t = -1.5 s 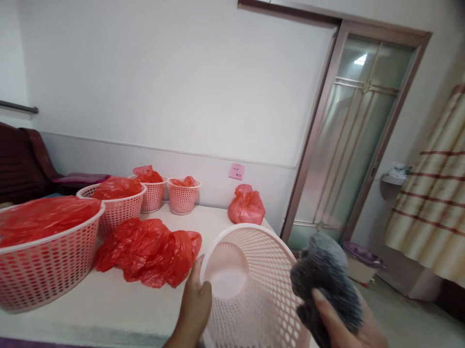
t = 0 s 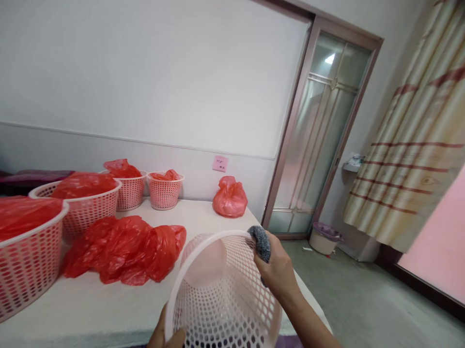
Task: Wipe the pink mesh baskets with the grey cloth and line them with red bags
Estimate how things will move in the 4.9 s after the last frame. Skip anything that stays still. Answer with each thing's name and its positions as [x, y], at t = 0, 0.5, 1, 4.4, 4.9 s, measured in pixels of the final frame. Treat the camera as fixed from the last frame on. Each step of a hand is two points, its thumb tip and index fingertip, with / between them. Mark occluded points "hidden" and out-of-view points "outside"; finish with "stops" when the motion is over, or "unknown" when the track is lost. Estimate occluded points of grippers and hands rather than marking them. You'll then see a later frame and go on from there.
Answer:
grey cloth: [260, 243] [264, 272] [254, 255] [265, 298] [191, 286]
right hand: [258, 249]/[258, 230] [256, 260]/[263, 249] [256, 262]/[254, 240] [254, 298]/[255, 293] [179, 329]/[179, 282]

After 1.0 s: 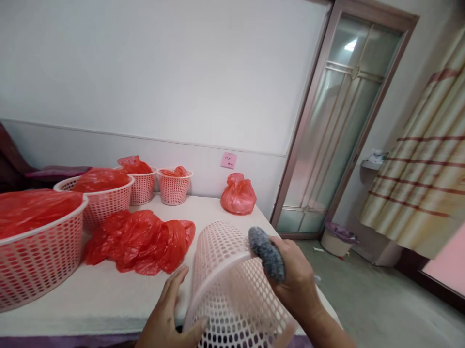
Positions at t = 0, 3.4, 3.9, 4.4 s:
grey cloth: [266, 253] [277, 297] [202, 280] [210, 303]
right hand: [268, 261]/[267, 238] [266, 296]/[266, 291] [191, 320]/[190, 275] [226, 331]/[214, 319]

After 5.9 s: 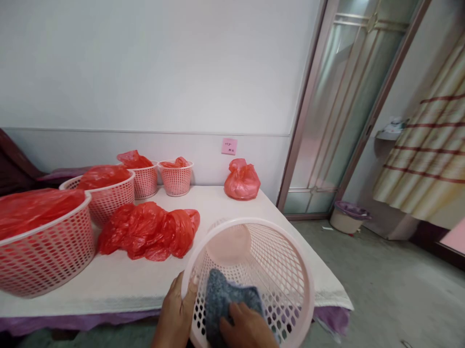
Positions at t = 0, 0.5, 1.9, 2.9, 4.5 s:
empty pink mesh basket: [247, 282] [254, 279] [262, 284] [257, 279] [268, 289]
grey cloth: [230, 304] [238, 304] [232, 274] [293, 270] [232, 281]
left hand: [194, 275]/[196, 263] [204, 253]/[204, 246] [213, 283]/[210, 300] [205, 251]/[201, 265] [217, 294]/[212, 312]
right hand: [228, 326]/[224, 328] [234, 331]/[226, 323] [236, 298]/[226, 280] [319, 279]/[305, 261] [242, 304]/[227, 287]

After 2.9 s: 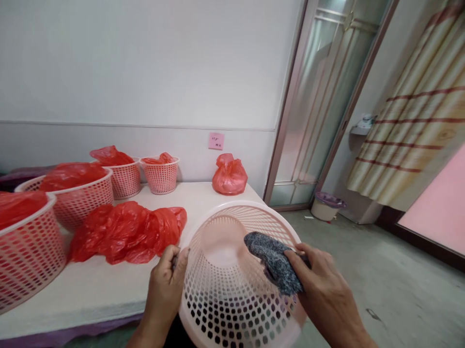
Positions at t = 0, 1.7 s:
empty pink mesh basket: [240, 275] [251, 283]
grey cloth: [275, 261] [218, 276]
left hand: [187, 250]/[183, 265] [200, 293]/[195, 313]
right hand: [299, 268]/[286, 252] [228, 298]/[213, 283]

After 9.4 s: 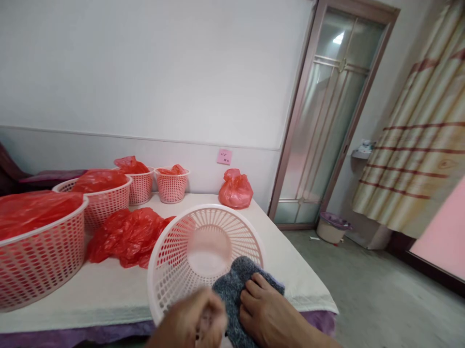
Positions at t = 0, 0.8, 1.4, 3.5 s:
empty pink mesh basket: [206, 270] [231, 282] [256, 292] [245, 299]
grey cloth: [241, 293] [246, 288] [228, 255] [208, 311]
right hand: [241, 321]/[248, 319] [249, 276]/[246, 277] [225, 253]/[228, 244] outside/[202, 338]

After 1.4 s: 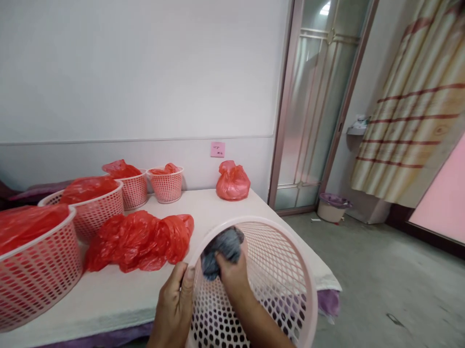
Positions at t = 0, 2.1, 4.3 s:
empty pink mesh basket: [251, 285] [241, 293] hidden
grey cloth: [221, 250] [208, 308] hidden
left hand: [194, 271]/[194, 288] [174, 308]/[181, 320] unknown
right hand: [217, 249]/[220, 240] outside/[204, 335] unknown

